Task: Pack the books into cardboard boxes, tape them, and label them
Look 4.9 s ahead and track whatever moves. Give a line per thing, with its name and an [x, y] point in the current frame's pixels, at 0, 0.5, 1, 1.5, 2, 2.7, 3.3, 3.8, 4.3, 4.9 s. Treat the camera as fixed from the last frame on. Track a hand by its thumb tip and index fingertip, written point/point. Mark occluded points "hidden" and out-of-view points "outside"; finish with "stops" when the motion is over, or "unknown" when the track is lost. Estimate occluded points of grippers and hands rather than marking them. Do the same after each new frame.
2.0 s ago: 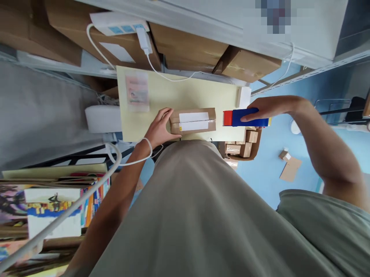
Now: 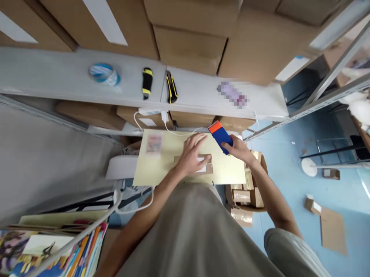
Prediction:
small brown cardboard box: [195, 164] [195, 165] [194, 165] [195, 162] [197, 141] [192, 149] [191, 156] [196, 151] stops
blue and orange tape dispenser: [220, 137] [199, 91] [201, 93] stops
book in translucent white sleeve: [154, 144] [154, 144] [154, 144] [154, 144] [154, 144] [154, 144] [154, 144] [155, 141] [150, 138] [180, 144]
left hand: [207, 156]/[209, 135] [205, 127]/[202, 107] [183, 168]/[177, 165] [180, 160]/[178, 170] [179, 163]/[180, 155] [169, 152]/[173, 151] [173, 156]/[173, 161] [163, 150]/[158, 145] [152, 146]/[151, 145] [169, 150]/[174, 151]
right hand: [221, 142]/[224, 142] [197, 98]/[199, 90] [199, 162]/[212, 153] [205, 158]/[211, 152] [214, 160]/[212, 155] [214, 151]/[209, 151] [206, 152]/[209, 164] [208, 152]/[211, 153] [201, 159]/[202, 159] [183, 147]/[183, 146]

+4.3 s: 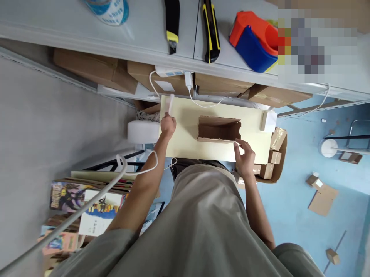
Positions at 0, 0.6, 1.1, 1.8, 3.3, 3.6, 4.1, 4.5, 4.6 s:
small brown cardboard box: [219, 129] [219, 129] [214, 132] [216, 135] [213, 132] [213, 130] [214, 136] stops
book in translucent white sleeve: [170, 106] [217, 124] [227, 125] [211, 137] hidden hidden hidden hidden hidden
left hand: [173, 116]/[171, 115] [199, 128]/[202, 129] [207, 143]/[213, 140] [213, 147]/[216, 146] [201, 135]/[201, 130] [200, 130]/[200, 129] [200, 138]/[200, 137] [199, 140]/[200, 140] [199, 141]/[200, 141]
right hand: [235, 143]/[233, 140] [224, 131]/[218, 126] [235, 127]/[234, 130] [222, 136]/[217, 136] [232, 137]/[227, 131] [230, 132]/[228, 132] [232, 138]/[230, 137] [230, 141]/[227, 140] [230, 142]/[227, 141]

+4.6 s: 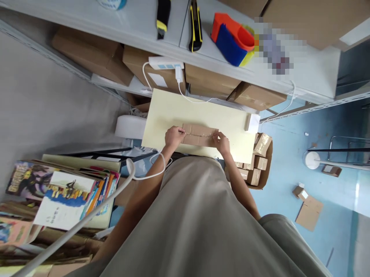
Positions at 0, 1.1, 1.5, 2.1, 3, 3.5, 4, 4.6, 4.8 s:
small brown cardboard box: [200, 135] [204, 130] [204, 130] [204, 130] [204, 130] [203, 133] [208, 136] [218, 138] [219, 141]
blue and orange tape dispenser: [234, 40] [227, 48] [198, 122] [195, 144] [201, 130] [195, 124] [190, 124] [198, 126] [197, 129]
left hand: [184, 133]/[185, 134] [196, 115]/[201, 112] [190, 139]/[189, 137] [175, 130]/[182, 135] [170, 126]/[172, 131] [178, 126]/[179, 131] [188, 129]/[186, 130] [198, 139]/[200, 127] [196, 136]/[199, 130]
right hand: [214, 137]/[212, 137] [218, 72]/[226, 64] [188, 134]/[192, 130] [193, 157]/[200, 149] [194, 137]/[213, 135] [186, 129]/[205, 129] [182, 131]/[200, 131] [190, 136]/[205, 131] [189, 138]/[205, 132]

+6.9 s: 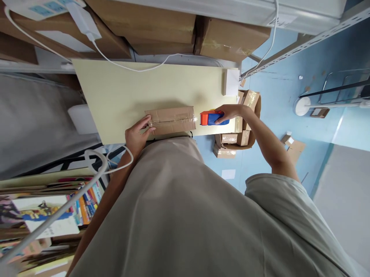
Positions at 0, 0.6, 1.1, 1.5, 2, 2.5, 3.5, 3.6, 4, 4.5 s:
small brown cardboard box: [171, 120] [172, 121] [173, 121] [174, 120] [164, 102] stops
blue and orange tape dispenser: [214, 118] [215, 119] [212, 114] [203, 113] [196, 111] [195, 131] [194, 162] [194, 161] [209, 151] [212, 127]
left hand: [156, 128]/[152, 116] [158, 127]/[155, 117] [158, 128]/[154, 117] [156, 123]/[150, 113] [148, 116]/[143, 110] [168, 150]/[167, 145] [181, 165]/[181, 163] [181, 164]/[181, 162] [175, 151]/[174, 152] [178, 128]/[174, 126]
right hand: [214, 126]/[217, 120] [214, 127]/[216, 121] [209, 118]/[213, 120] [198, 112]/[200, 117] [182, 119]/[185, 118] unknown

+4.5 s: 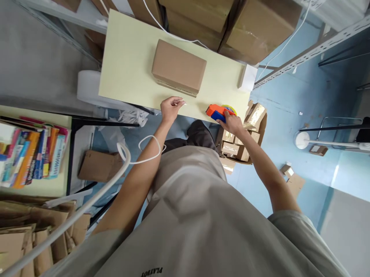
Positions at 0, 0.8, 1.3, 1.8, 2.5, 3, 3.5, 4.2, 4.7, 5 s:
small brown cardboard box: [179, 68] [179, 68] [179, 68] [176, 52] [170, 56] [171, 59] [166, 70] [169, 74] [161, 68] [159, 68]
blue and orange tape dispenser: [220, 113] [220, 108] [219, 106] [215, 109] [213, 115] [207, 80] [177, 101] [210, 108] [191, 96] [187, 104]
left hand: [185, 101]/[182, 100] [184, 93]/[182, 96] [184, 86]/[183, 90] [191, 70]/[191, 75] [176, 75]/[170, 76] [175, 79]/[167, 76] [171, 67]/[155, 55] [187, 74]/[169, 53] [183, 86]/[182, 68] [182, 90]/[184, 82]
right hand: [217, 119]/[224, 114] [216, 113]/[223, 108] [213, 109]/[221, 105] [211, 110]/[215, 108] [212, 117]/[214, 113] [209, 80]/[209, 76] [181, 101]/[174, 102] [213, 108]/[212, 104] [198, 95]/[193, 95] [196, 103]/[191, 104]

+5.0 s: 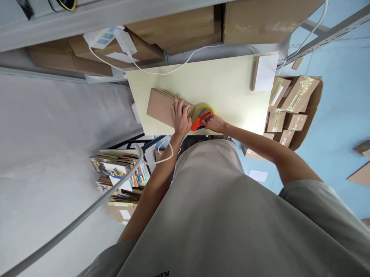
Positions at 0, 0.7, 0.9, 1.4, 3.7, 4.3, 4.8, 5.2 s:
small brown cardboard box: [169, 109] [170, 109] [171, 111] [152, 120] [194, 103] [192, 113] [201, 98] [198, 97]
blue and orange tape dispenser: [202, 118] [207, 100] [211, 96] [182, 75] outside stops
left hand: [192, 117]/[192, 108] [192, 120]/[196, 109] [192, 121]/[197, 112] [193, 107]/[179, 84] [177, 110]/[175, 109] [177, 110]/[177, 114] unknown
right hand: [208, 122]/[204, 120] [205, 108]/[207, 106] [207, 103]/[208, 103] [178, 90]/[195, 88] unknown

